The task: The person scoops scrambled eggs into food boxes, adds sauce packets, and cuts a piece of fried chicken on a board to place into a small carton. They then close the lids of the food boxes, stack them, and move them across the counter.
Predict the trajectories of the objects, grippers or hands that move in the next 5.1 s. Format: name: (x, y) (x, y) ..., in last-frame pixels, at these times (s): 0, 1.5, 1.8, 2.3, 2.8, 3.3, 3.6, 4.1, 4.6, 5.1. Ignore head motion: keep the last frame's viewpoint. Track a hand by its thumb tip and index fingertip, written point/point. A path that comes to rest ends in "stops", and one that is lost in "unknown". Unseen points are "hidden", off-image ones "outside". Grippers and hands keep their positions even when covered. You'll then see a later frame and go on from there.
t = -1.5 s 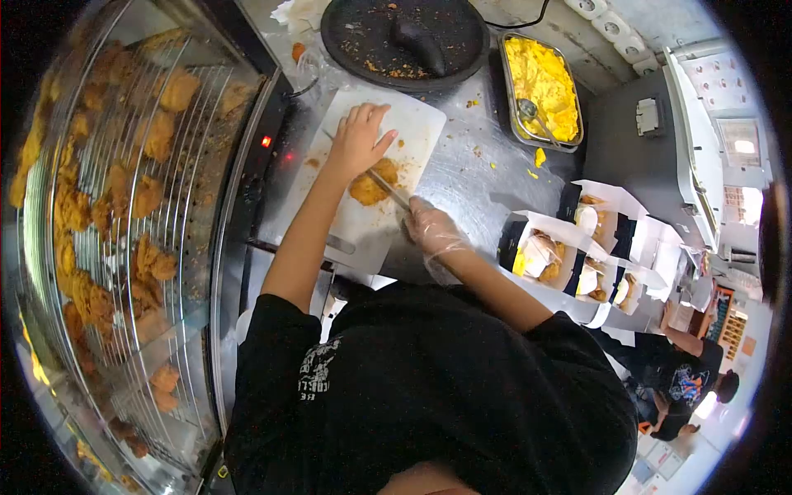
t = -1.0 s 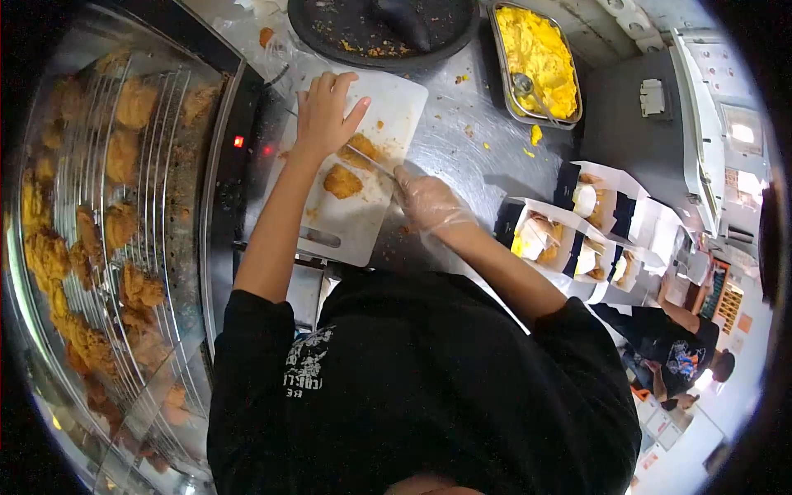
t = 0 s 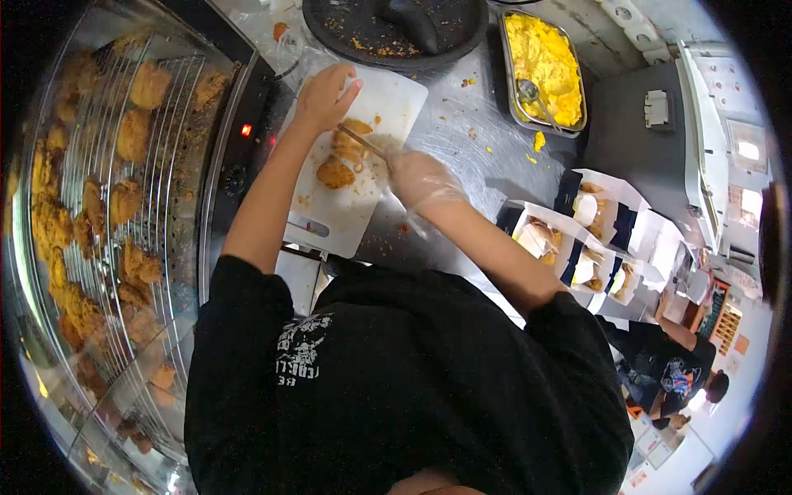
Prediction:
white-handled knife: (369, 146) (382, 128) (391, 144) (416, 147) (359, 152) (355, 147) (361, 136) (330, 113) hidden hidden
left hand: (358, 85)/(350, 77) (309, 185)/(293, 169) (323, 195)/(305, 177) (309, 198)/(289, 179) (291, 160)/(276, 149) (293, 155)/(280, 145) (269, 191)/(257, 189) (347, 327)/(343, 329) (336, 384)/(333, 381) (398, 281)/(393, 277)
right hand: (393, 168)/(395, 161) (413, 157)/(411, 145) (419, 168)/(422, 156) (446, 188)/(449, 172) (369, 147)/(384, 137) (368, 145)/(381, 134) (389, 131)/(383, 121) (348, 125)/(339, 109) (364, 364)/(358, 356) (435, 306)/(436, 301)

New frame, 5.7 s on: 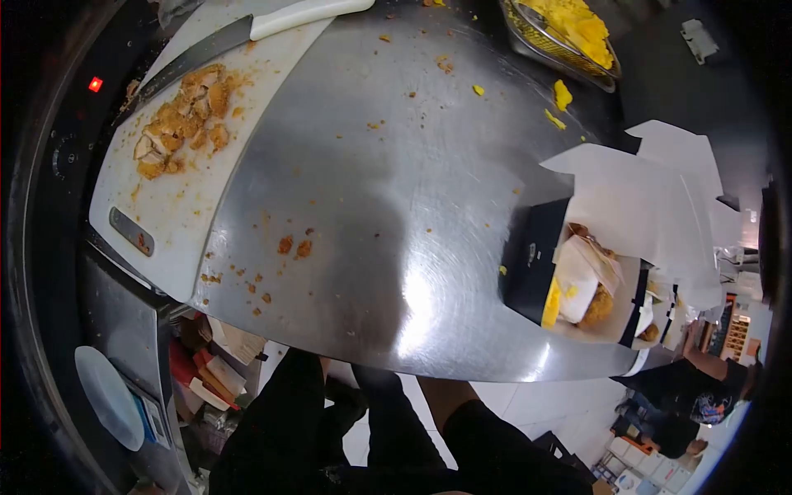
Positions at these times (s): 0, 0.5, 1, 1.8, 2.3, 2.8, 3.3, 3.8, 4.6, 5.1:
fried chicken piece: (183, 121) (183, 121) (183, 121) (183, 121) (183, 121) (157, 134) hidden (55, 304) (315, 128) hidden
small brown paper carton: hidden hidden hidden hidden hidden hidden (40, 253) (41, 303) (303, 97) outside
left hand: (340, 296)/(342, 286) (329, 306)/(331, 295) (318, 322)/(322, 309) unknown
right hand: (386, 294)/(394, 286) (382, 293)/(392, 281) (383, 295)/(393, 276) outside (110, 276)/(131, 120) (128, 158)/(134, 132) unknown

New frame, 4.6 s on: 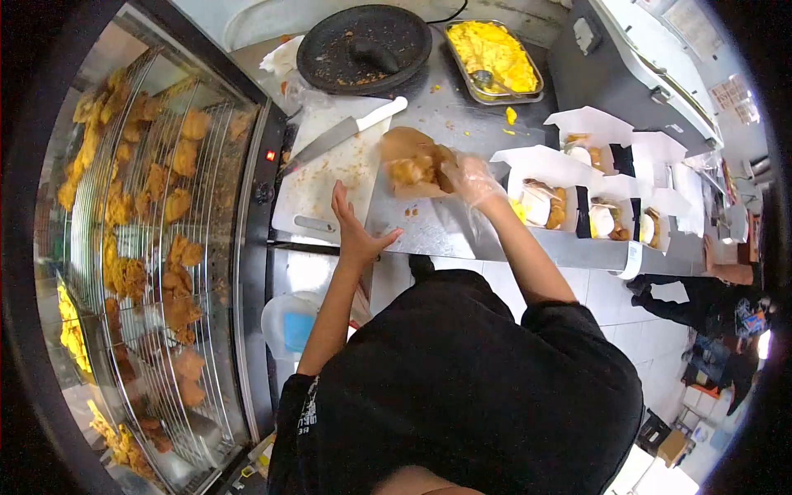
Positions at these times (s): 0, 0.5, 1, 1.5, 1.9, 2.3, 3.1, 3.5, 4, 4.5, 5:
small brown paper carton: (416, 165) (445, 192) hidden hidden hidden hidden hidden hidden hidden (451, 175) (451, 175)
silver foil seasoning pouch: hidden hidden hidden hidden hidden hidden outside hidden outside outside (542, 389)
left hand: (401, 231)/(341, 187) (375, 254)/(360, 238) (358, 483)/(347, 485) outside outside outside unknown
right hand: (444, 177)/(447, 172) (422, 180)/(436, 145) outside outside outside outside outside outside outside outside (558, 399)/(537, 383)

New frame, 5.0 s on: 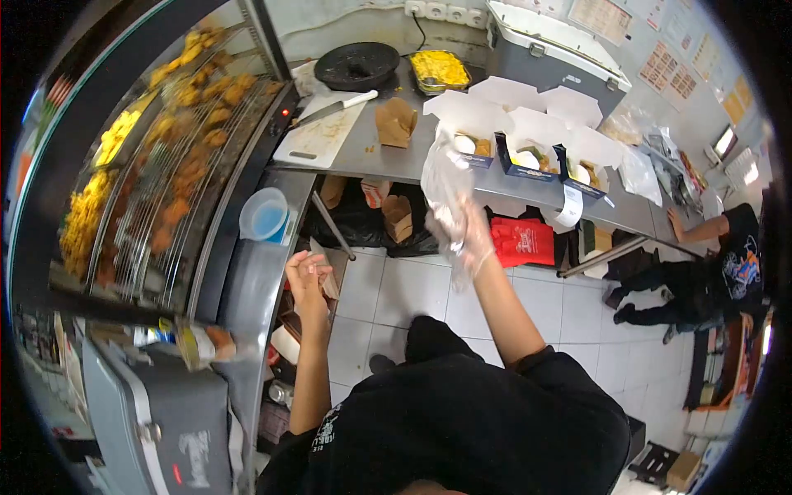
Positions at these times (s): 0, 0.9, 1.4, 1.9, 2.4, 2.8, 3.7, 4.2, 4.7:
silver foil seasoning pouch: (447, 188) (431, 93) (435, 91) (431, 87) (439, 95) (434, 92) (437, 112) (464, 265) (517, 457)
left hand: (309, 265)/(304, 253) (316, 130)/(320, 131) (312, 133)/(316, 132) (315, 128)/(320, 127) (314, 131)/(318, 129) (315, 128)/(320, 127) (340, 114)/(345, 111) (465, 228)/(486, 226) (547, 466)/(547, 467)
right hand: (463, 192)/(445, 193) (426, 94)/(454, 98) (428, 95)/(457, 96) (427, 92)/(457, 93) (433, 98)/(463, 101) (431, 94)/(458, 94) (443, 103)/(432, 104) (477, 266)/(455, 256) (519, 477)/(518, 456)

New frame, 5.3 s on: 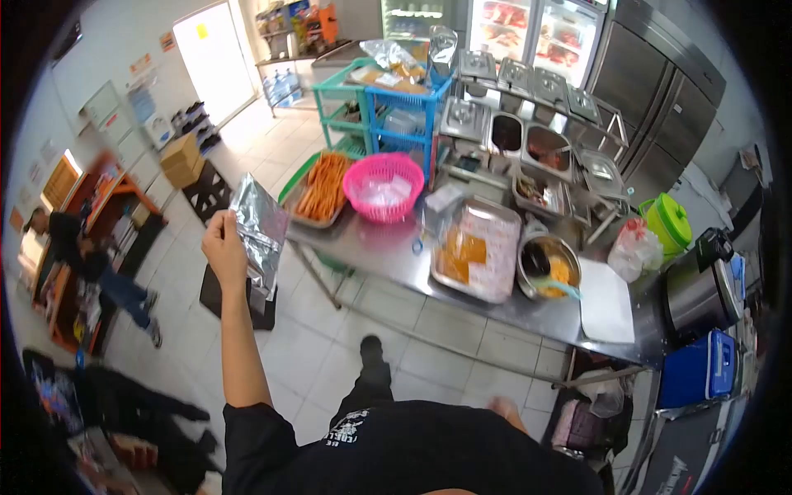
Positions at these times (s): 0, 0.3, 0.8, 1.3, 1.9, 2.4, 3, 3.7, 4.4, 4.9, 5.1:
silver foil seasoning pouch: (259, 235) (297, 70) (419, 63) (416, 69) hidden hidden hidden hidden hidden hidden hidden
left hand: (229, 212)/(233, 220) (282, 50)/(285, 57) (405, 38)/(406, 44) (406, 53)/(395, 42) outside/(497, 486) outside unknown
right hand: (493, 392)/(488, 396) (466, 373)/(462, 378) (437, 387)/(433, 392) (406, 419)/(402, 422) outside outside unknown

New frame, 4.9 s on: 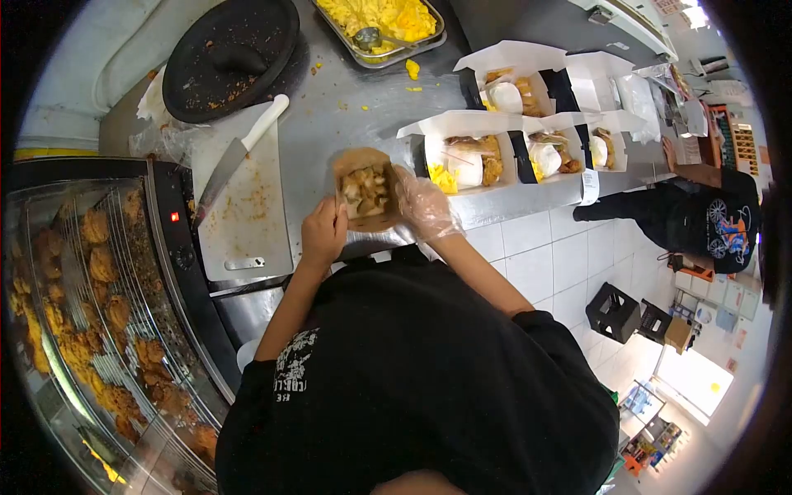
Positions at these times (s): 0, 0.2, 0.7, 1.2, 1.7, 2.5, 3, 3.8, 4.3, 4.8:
fried chicken piece: (365, 192) (362, 195) (358, 177) hidden hidden hidden hidden hidden hidden hidden
small brown paper carton: (365, 189) (364, 193) (360, 191) (359, 207) (366, 203) (368, 201) (367, 198) (372, 175) (362, 162) (362, 162)
open black-and-white food box: (464, 161) (464, 161) (464, 161) (464, 161) (464, 161) (464, 161) (464, 161) (464, 161) (485, 167) (529, 161)
left hand: (344, 208)/(337, 211) (347, 229)/(327, 204) (354, 226)/(346, 189) (355, 207)/(340, 152) (351, 207)/(354, 172) (361, 212)/(364, 176) (360, 210)/(366, 177) (376, 213)/(379, 163) (533, 221)/(543, 201) (596, 200)/(597, 182)
right hand: (398, 191)/(398, 165) (397, 216)/(409, 163) (376, 211)/(373, 179) (374, 232)/(378, 210) (375, 202)/(378, 197) (378, 198)/(381, 196) (375, 195)/(380, 193) (433, 202)/(464, 164) (617, 212)/(618, 210) (619, 159)/(618, 162)

